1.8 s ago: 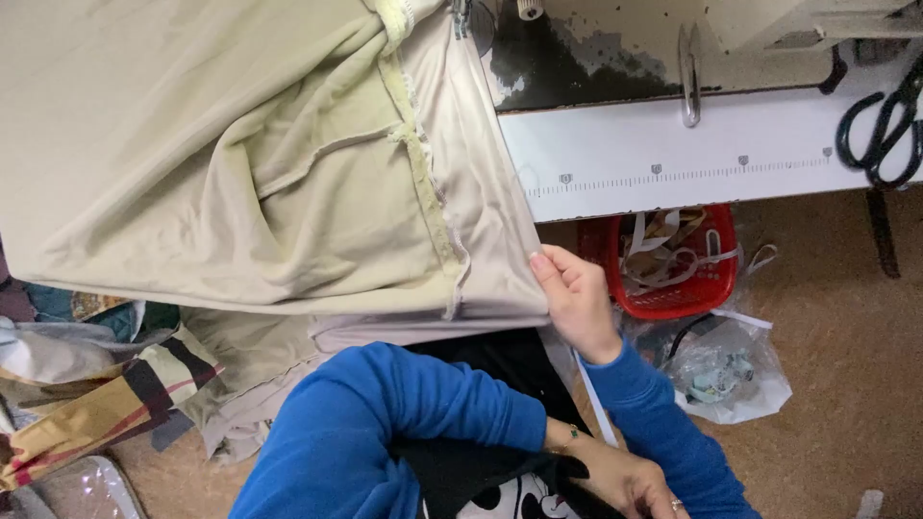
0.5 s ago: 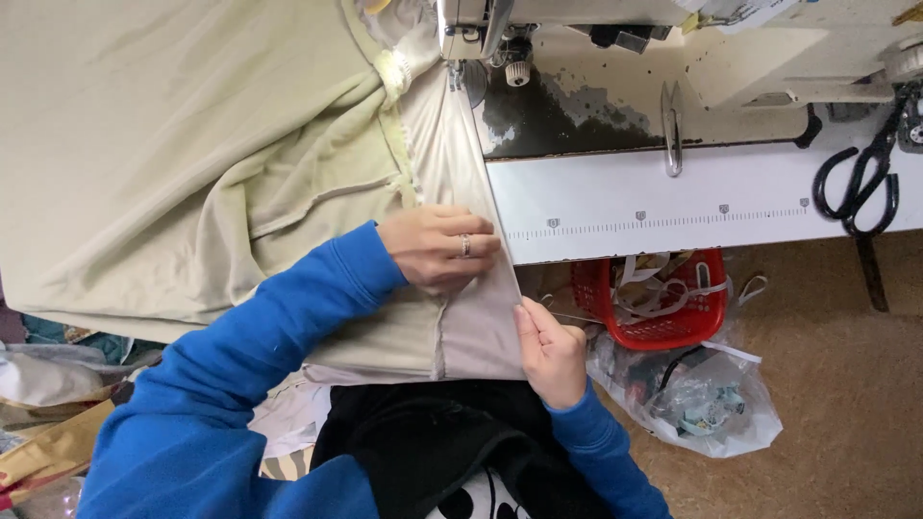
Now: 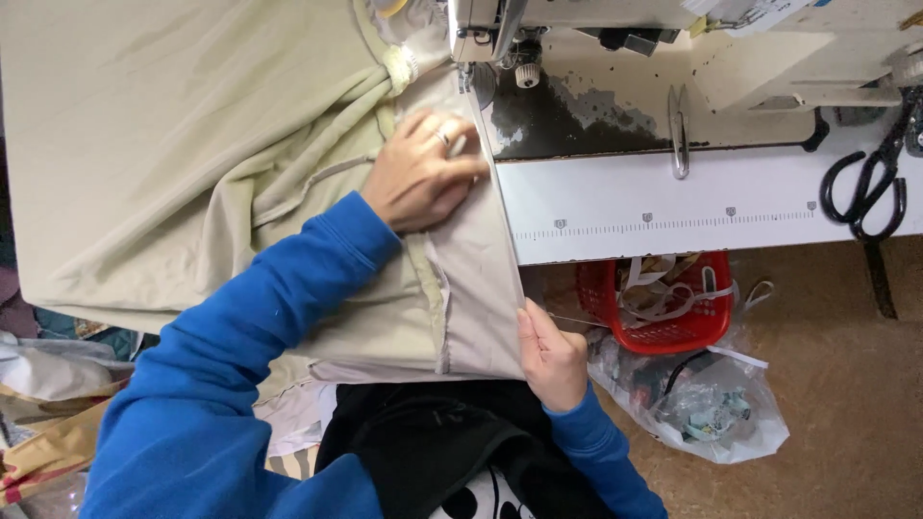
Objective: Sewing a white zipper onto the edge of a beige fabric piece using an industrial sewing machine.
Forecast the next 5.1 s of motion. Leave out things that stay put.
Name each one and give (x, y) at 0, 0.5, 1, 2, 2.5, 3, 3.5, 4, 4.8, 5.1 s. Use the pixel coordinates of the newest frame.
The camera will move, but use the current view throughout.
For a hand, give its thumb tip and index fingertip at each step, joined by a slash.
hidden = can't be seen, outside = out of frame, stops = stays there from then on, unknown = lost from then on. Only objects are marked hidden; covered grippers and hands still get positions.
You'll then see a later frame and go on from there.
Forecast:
beige fabric piece: (281, 195) (277, 201) (266, 196) (208, 121) (200, 92) (287, 160) (299, 195) (249, 180) (247, 186) (248, 198)
white zipper tape strip: hidden hidden hidden hidden hidden (471, 231) (605, 231) (543, 287) (464, 244) (490, 371)
left hand: (463, 172)/(480, 157) (483, 234)/(493, 227) (452, 257)/(487, 254) outside unknown
right hand: (525, 318)/(521, 301) (524, 321)/(520, 293) (509, 327)/(498, 294) (473, 267)/(470, 228) (464, 165)/(460, 119) (442, 205)/(425, 167) (491, 407)/(481, 400) (553, 394)/(536, 392) (520, 320)/(503, 321) (508, 352)/(512, 339)

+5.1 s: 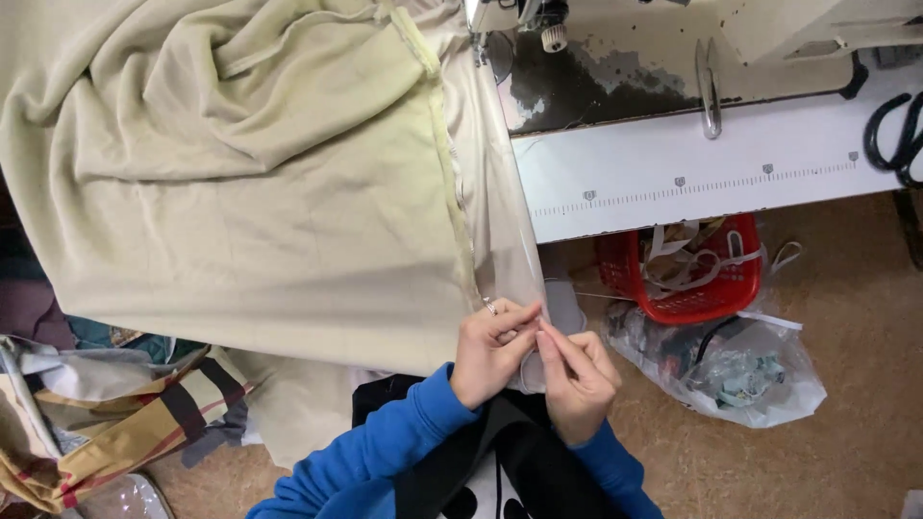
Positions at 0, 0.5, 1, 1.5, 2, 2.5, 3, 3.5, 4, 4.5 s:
white zipper tape strip: (528, 353) (560, 378) (607, 451) hidden hidden hidden hidden hidden hidden hidden
left hand: (540, 326)/(543, 303) (559, 410)/(567, 408) outside (492, 141)/(503, 129) (501, 204)/(507, 196) (499, 162)/(501, 155) (514, 166)/(524, 154) (515, 269)/(532, 254) (493, 165)/(501, 135) (482, 302)/(522, 296)
right hand: (546, 333)/(549, 320) (538, 330)/(535, 336) (552, 328)/(562, 340) (564, 341)/(556, 331) (560, 339)/(554, 328) (562, 340)/(552, 329) (559, 338)/(550, 328) (556, 337)/(548, 327) (560, 340)/(561, 320) (549, 342)/(537, 317)

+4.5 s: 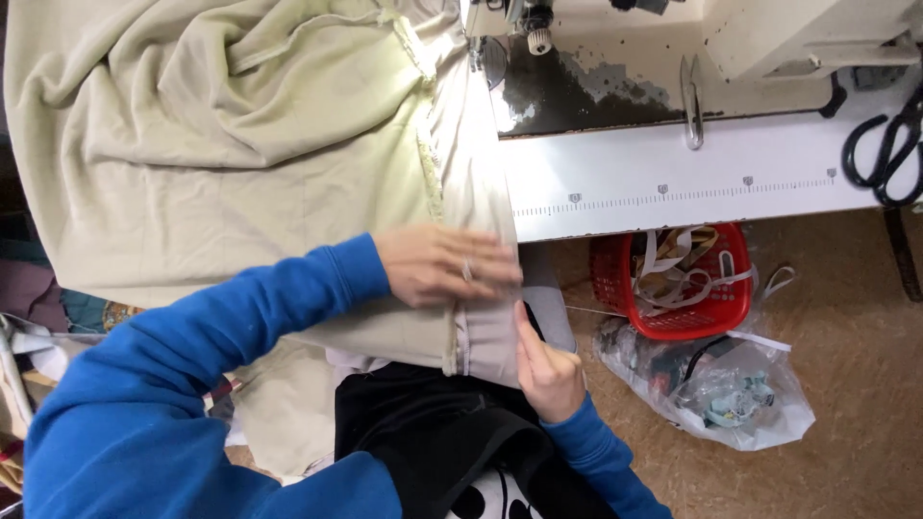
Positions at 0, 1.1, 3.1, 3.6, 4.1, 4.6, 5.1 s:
beige fabric piece: (274, 187) (218, 177) (362, 51) (372, 183) (290, 168) (274, 147) (274, 147)
white zipper tape strip: hidden hidden (472, 177) (506, 222) (533, 258) (494, 240) (481, 223)
left hand: (464, 289)/(504, 285) (442, 4)/outside unknown
right hand: (532, 337)/(520, 310) (506, 347)/(499, 311) (414, 246)/(403, 235) unknown

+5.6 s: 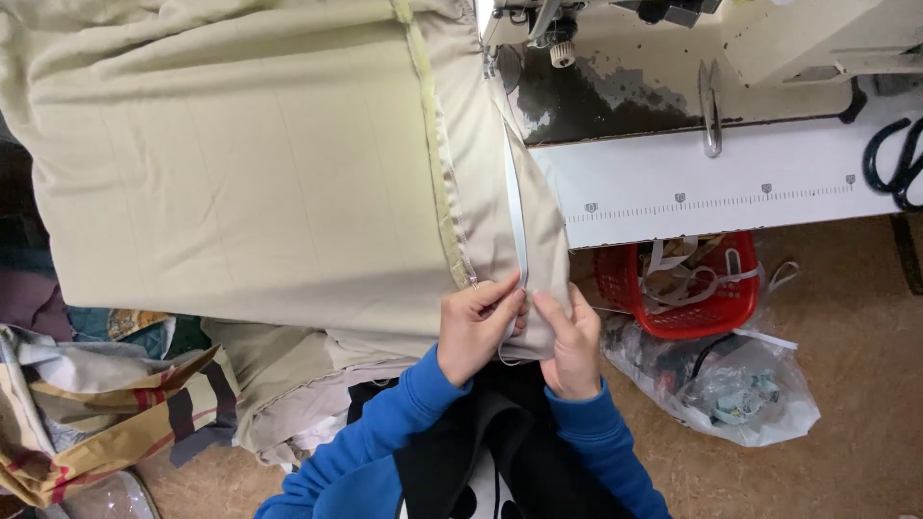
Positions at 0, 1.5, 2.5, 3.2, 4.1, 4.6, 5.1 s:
beige fabric piece: (288, 180) (290, 204) (289, 144) (301, 154) (233, 69) (229, 3) (311, 132)
white zipper tape strip: (518, 238) (615, 445) hidden hidden hidden hidden (509, 119)
right hand: (537, 290)/(542, 281) (555, 294)/(550, 310) (545, 311)/(537, 287) (546, 313)/(540, 289) (506, 290)/(505, 265) (498, 170)/(491, 131) (480, 126)/(507, 91)

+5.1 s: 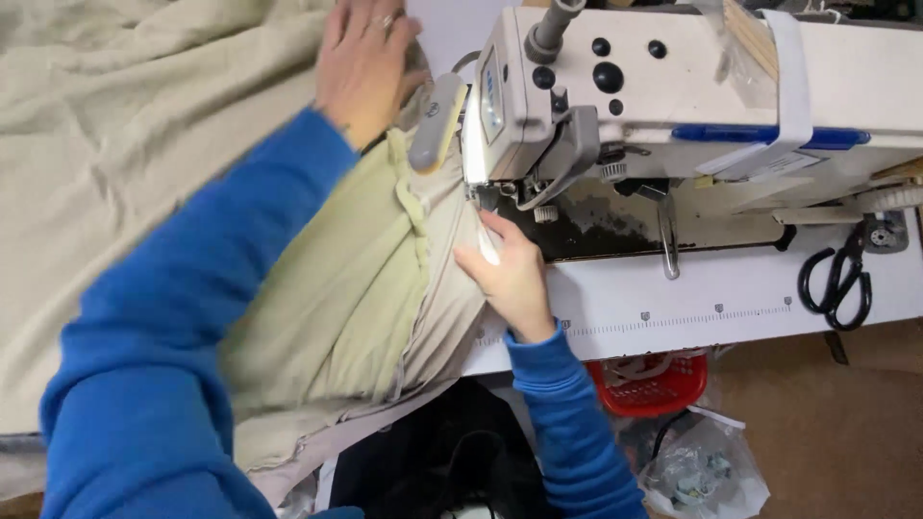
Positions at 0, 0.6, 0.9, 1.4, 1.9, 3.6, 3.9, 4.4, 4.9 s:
beige fabric piece: (288, 259) (303, 254) (360, 252) (298, 295) (285, 276) (289, 282) (289, 267) (285, 267) (276, 260)
white zipper tape strip: (487, 242) (503, 248) (510, 251) (520, 255) (515, 372) hidden hidden hidden hidden
left hand: (430, 74)/(414, 23) (42, 11)/(42, 27) outside (87, 127)/(61, 85) (517, 365)/(538, 354) (491, 243)/(493, 223) (483, 241)/(485, 220) (507, 368)/(527, 360) (469, 233)/(481, 227)
right hand: (460, 250)/(486, 213) (472, 493)/(446, 484) unknown

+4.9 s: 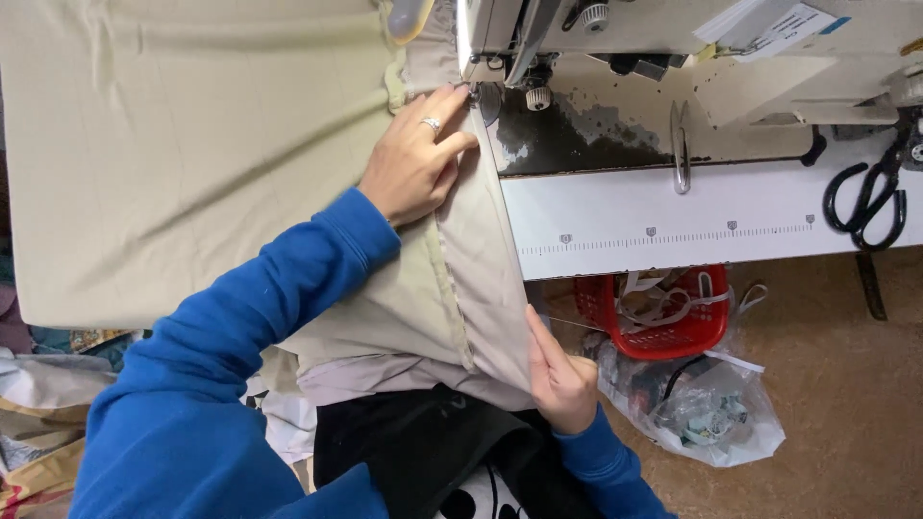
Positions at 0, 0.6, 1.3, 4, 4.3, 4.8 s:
beige fabric piece: (267, 180) (275, 190) (236, 173) (313, 177) (277, 177) (273, 170)
white zipper tape strip: hidden hidden hidden hidden (525, 265) (485, 270)
left hand: (456, 152)/(468, 146) (498, 288)/(516, 267) (459, 62)/(448, 28) outside (161, 76)/(155, 41) (483, 279)/(501, 271)
right hand: (538, 340)/(532, 315) (540, 336)/(532, 313) (497, 353)/(491, 319) unknown

